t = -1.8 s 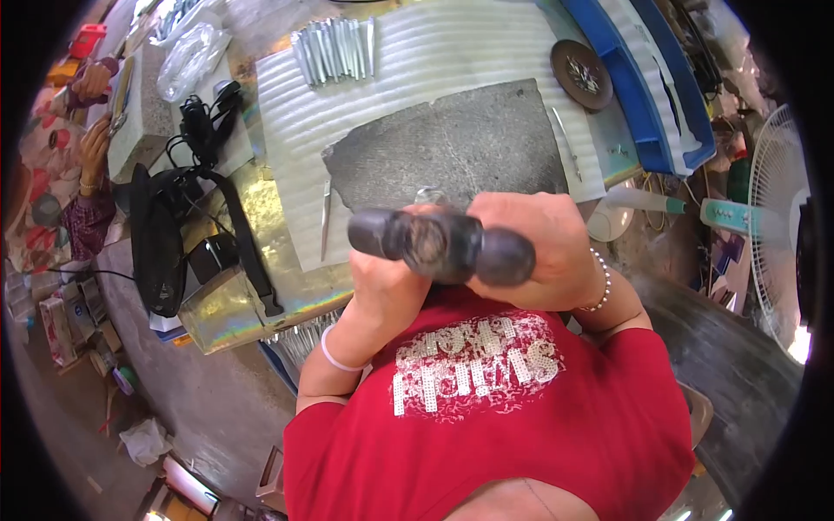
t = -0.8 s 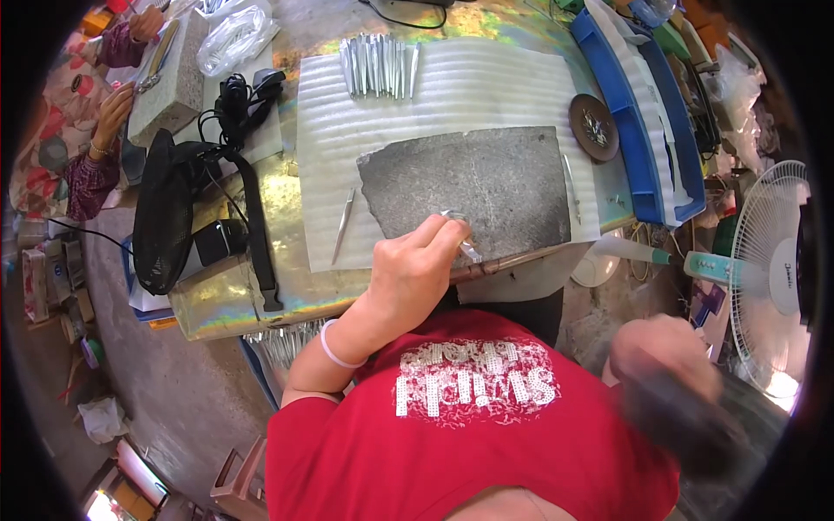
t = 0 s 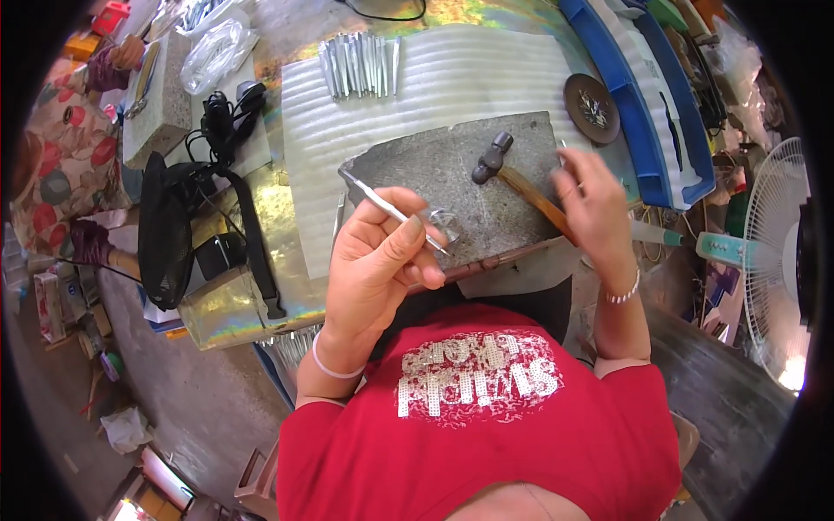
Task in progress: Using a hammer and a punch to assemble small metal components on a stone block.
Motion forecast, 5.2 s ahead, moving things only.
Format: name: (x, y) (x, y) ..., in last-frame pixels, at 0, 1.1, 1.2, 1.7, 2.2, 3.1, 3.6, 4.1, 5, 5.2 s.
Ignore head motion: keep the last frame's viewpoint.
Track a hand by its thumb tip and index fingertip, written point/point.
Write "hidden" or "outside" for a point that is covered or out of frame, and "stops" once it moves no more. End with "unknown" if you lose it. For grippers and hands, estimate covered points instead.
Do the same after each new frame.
slim silver metal handle: (392, 211) (471, 250) (495, 242) (500, 253) (507, 262) (485, 289) (482, 296) (529, 302) (521, 311) (515, 319)
thin silver reference tool with tip: (563, 154) (579, 235) (534, 271) (514, 249) (519, 256) (494, 279) (494, 288) (541, 288) (535, 301) (523, 314)
left hand: (406, 220)/(416, 206) (472, 254)/(479, 226) (487, 261)/(496, 239) (488, 273)/(493, 263) (495, 284)/(489, 274) (498, 289)/(477, 280) (505, 281)/(484, 273) (553, 296)/(530, 288) (538, 310)/(517, 303) (537, 301)/(511, 310)
right hand: (560, 176)/(564, 153) (578, 228)/(578, 208) (543, 257)/(540, 246) (502, 262)/(508, 249) (504, 274)/(510, 260) (494, 232)/(503, 249) (505, 228)/(510, 246) (559, 238)/(556, 253) (555, 262)/(546, 268) (545, 261)/(542, 273)

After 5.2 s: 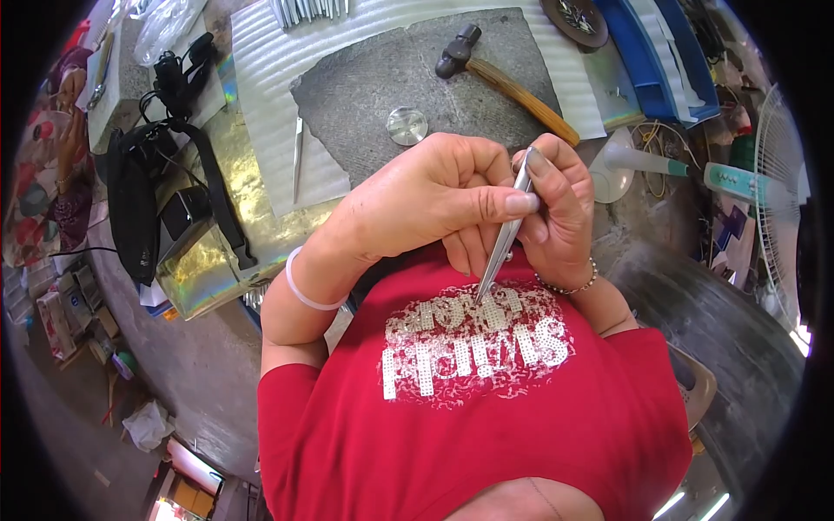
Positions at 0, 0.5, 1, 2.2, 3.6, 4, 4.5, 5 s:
ball-peen hammer with wooden handle: (499, 81) (499, 81) (499, 81) (499, 81) (493, 110) (487, 107) (415, 149) (472, 151)
slim silver metal handle: (504, 224) (506, 232) (501, 216) (383, 163) (350, 142) (358, 141) (389, 144) (421, 148)
thin silver reference tool with tip: (516, 221) (518, 226) (513, 214) (606, 122) (567, 76) stops
left hand: (531, 197)/(499, 214) (530, 201)/(504, 217) (525, 183)/(500, 204) (414, 178)/(378, 148) (391, 137)/(389, 134) (389, 138)/(390, 135) (422, 168)/(427, 144) (407, 150)/(419, 136)
right hand: (535, 153)/(534, 170) (542, 158)/(538, 175) (536, 146)/(533, 163) (619, 60)/(613, 72) (513, 147)/(509, 113) (493, 152)/(486, 112) (442, 178)/(423, 134) (539, 217)/(504, 135)

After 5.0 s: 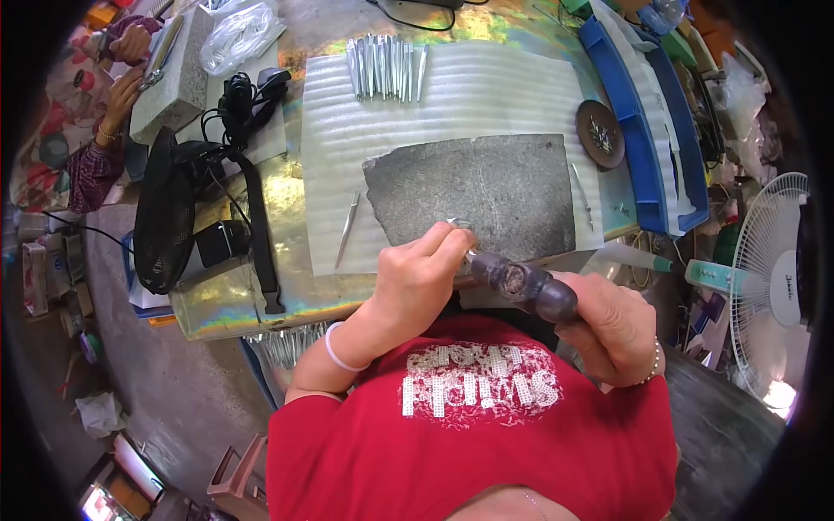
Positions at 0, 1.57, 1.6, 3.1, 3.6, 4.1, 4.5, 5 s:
ball-peen hammer with wooden handle: (528, 287) (517, 202) stops
slim silver metal handle: (467, 253) (478, 296) (477, 296) (469, 294) (467, 303) (466, 294) (414, 257) (400, 65)
left hand: (454, 251)/(468, 244) (468, 314)/(466, 302) (474, 316)/(468, 303) (473, 301)/(478, 285) (471, 307)/(476, 292) (468, 304)/(466, 289) (398, 272)/(396, 247) (417, 55)/(397, 50)
right hand: (554, 328)/(550, 278) (493, 275)/(491, 269) (487, 279)/(485, 274) (463, 271)/(463, 271) (460, 275)/(456, 275) (472, 260)/(461, 262) (471, 256)/(459, 245) (514, 299)/(505, 292)

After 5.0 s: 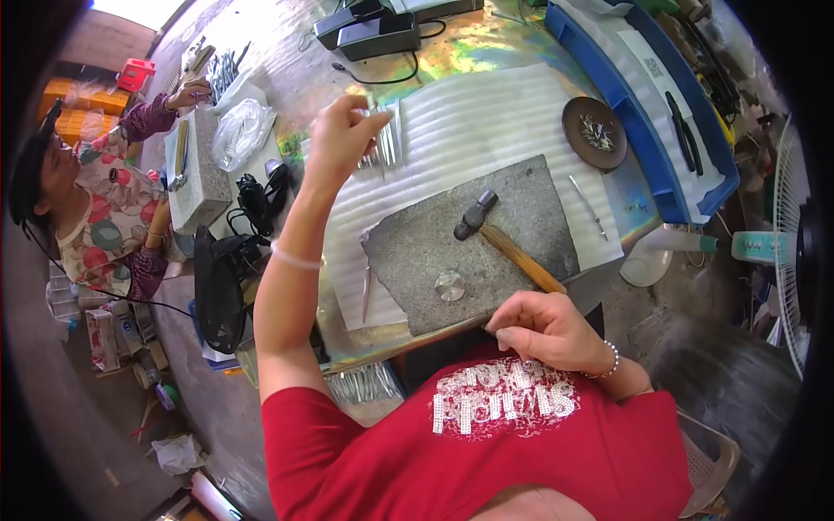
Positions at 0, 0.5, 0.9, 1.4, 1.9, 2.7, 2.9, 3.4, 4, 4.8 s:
ball-peen hammer with wooden handle: (506, 246) (506, 246) (500, 235) (619, 146) (590, 106) (600, 108) (619, 115) (531, 239) (520, 261) (486, 260)
slim silver metal handle: (366, 293) (366, 293) (368, 279) (384, 296) (407, 321) (394, 307) (373, 300) (424, 283) (428, 290) (388, 292)
left hand: (386, 118)/(371, 115) (357, 157)/(344, 146) (374, 285)/(361, 282) (334, 293)/(316, 285) (421, 303)/(418, 289) (413, 304)/(408, 298) (410, 307)/(401, 297) (445, 290)/(456, 283) (436, 289)/(450, 285) (407, 289)/(413, 282)
right hand: (503, 338)/(496, 332) (526, 290)/(528, 275) (527, 265)/(519, 230) (610, 166)/(610, 156) (595, 127)/(601, 127) (600, 124)/(607, 124) (607, 131)/(610, 135) (508, 274)/(505, 277) (480, 302)/(478, 296) (482, 295)/(481, 249)

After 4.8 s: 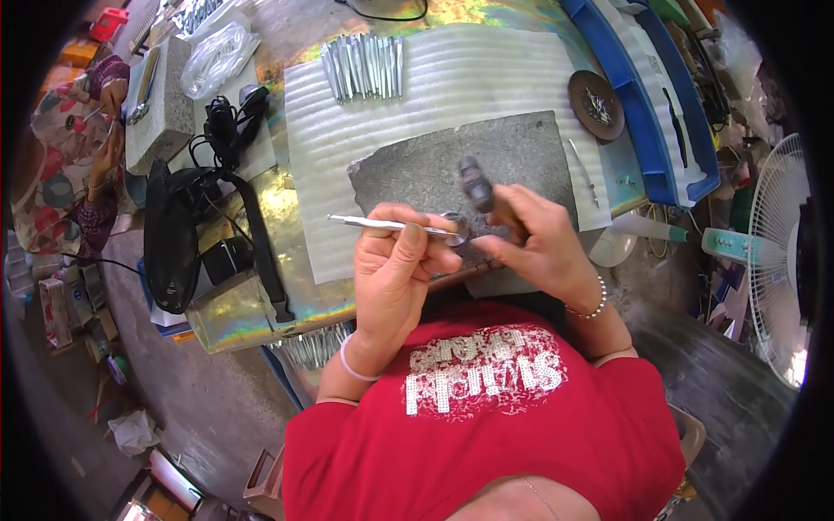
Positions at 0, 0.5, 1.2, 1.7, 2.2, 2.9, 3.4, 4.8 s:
ball-peen hammer with wooden handle: (495, 203) (514, 195) (513, 200) (512, 199) (513, 200) (474, 317) (541, 273) (533, 304)
slim silver metal handle: (391, 227) (388, 230) (396, 237) (391, 232) (395, 236) (462, 264) (468, 255) (471, 247)
left hand: (409, 227)/(415, 221) (426, 235)/(428, 231) (433, 236)/(435, 232) (430, 232)/(435, 232) (432, 235)/(437, 234) (480, 274)/(466, 246) (451, 245)/(456, 241) (450, 246)/(459, 241)
right hand: (485, 243)/(488, 192) (495, 229)/(498, 205) (495, 235)/(493, 206) (494, 235)/(493, 208) (496, 229)/(498, 210) (474, 307)/(478, 287) (561, 316)/(556, 259) (567, 347)/(572, 289)

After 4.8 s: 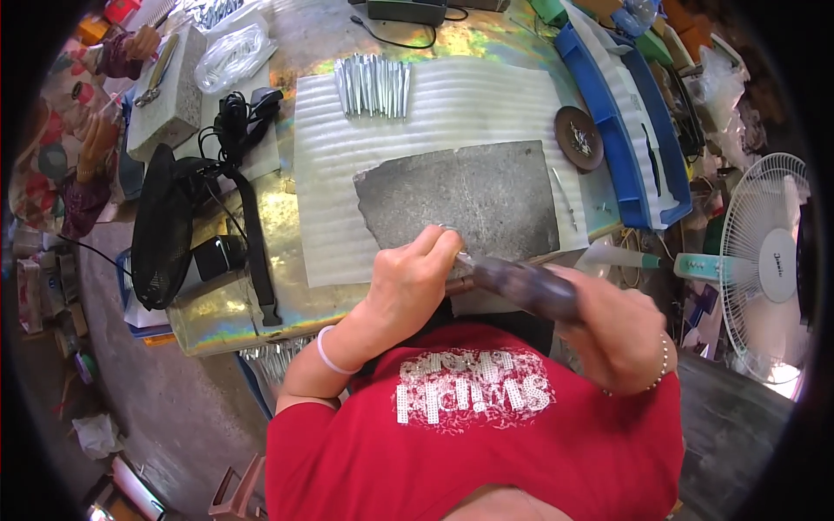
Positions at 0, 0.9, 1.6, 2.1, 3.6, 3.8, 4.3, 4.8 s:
ball-peen hammer with wooden handle: (534, 289) (494, 197) stops
slim silver metal handle: (464, 258) (384, 218) (401, 248) (469, 262) (485, 272) (485, 274) (485, 273) (468, 296)
thin silver reference tool with tip: (564, 198) (564, 198) (576, 184) (521, 282) (500, 261) (500, 263) (500, 264) (480, 276)
left hand: (444, 256)/(453, 251) (412, 226)/(425, 231) (423, 253)/(431, 249) (472, 270)/(481, 239) (479, 295)/(475, 282) (478, 297)/(474, 285) (481, 299)/(480, 289) (476, 283)/(467, 283)
right hand: (559, 338)/(565, 279) (529, 218)/(531, 186) (573, 195)/(576, 178) (517, 278)/(512, 266) (488, 275)/(495, 260) (485, 277)/(493, 263) (484, 281)/(497, 267) (483, 248)/(487, 258)

